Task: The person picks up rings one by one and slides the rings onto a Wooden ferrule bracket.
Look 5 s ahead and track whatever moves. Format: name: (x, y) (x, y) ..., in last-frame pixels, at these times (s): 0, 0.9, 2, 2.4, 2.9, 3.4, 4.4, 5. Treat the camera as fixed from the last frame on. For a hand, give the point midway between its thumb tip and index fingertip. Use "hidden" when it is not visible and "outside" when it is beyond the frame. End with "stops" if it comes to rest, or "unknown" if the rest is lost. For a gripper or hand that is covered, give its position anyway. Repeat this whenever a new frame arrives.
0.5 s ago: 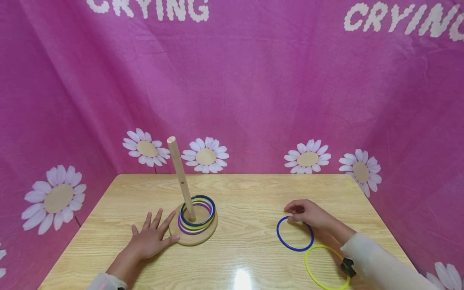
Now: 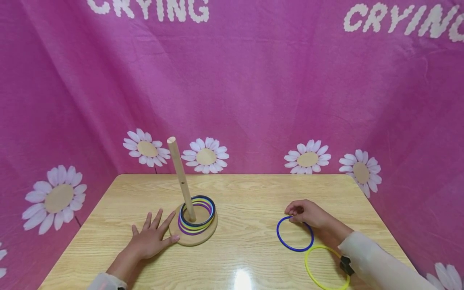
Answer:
blue plastic ring: (295, 234) (292, 232) (262, 212) (247, 195) (229, 173) (204, 147) (191, 171) (198, 196)
right hand: (287, 214) (287, 214) (270, 198) (257, 183) (243, 161) (221, 135) (208, 157) (213, 181)

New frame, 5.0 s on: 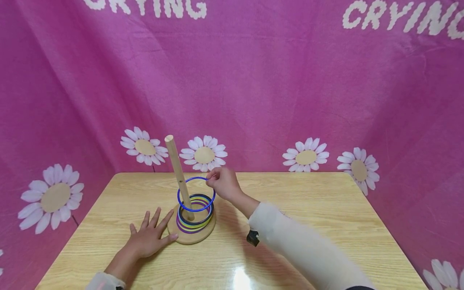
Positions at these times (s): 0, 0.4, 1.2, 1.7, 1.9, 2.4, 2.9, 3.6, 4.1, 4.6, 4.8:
blue plastic ring: (196, 194) (196, 202) (196, 208) stops
yellow plastic ring: (325, 266) (325, 266) (325, 266) (325, 266) (325, 266) (325, 266) (325, 266) (325, 266) (325, 266) (314, 262) (306, 261)
right hand: (211, 180) (213, 189) (214, 196) (213, 195) (216, 195) (232, 198) (253, 210) (285, 232) (306, 241) (304, 239) (302, 236)

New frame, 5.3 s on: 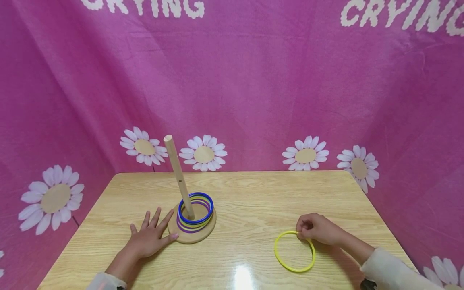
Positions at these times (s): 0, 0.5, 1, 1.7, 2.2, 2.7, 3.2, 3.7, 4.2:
yellow plastic ring: (295, 251) (278, 236) (249, 218) (214, 182) (195, 158) (181, 148) (192, 172) (197, 194) (196, 206)
right hand: (297, 230) (286, 218) (261, 203) (231, 171) (216, 148) (205, 139) (212, 162) (215, 183) (215, 195)

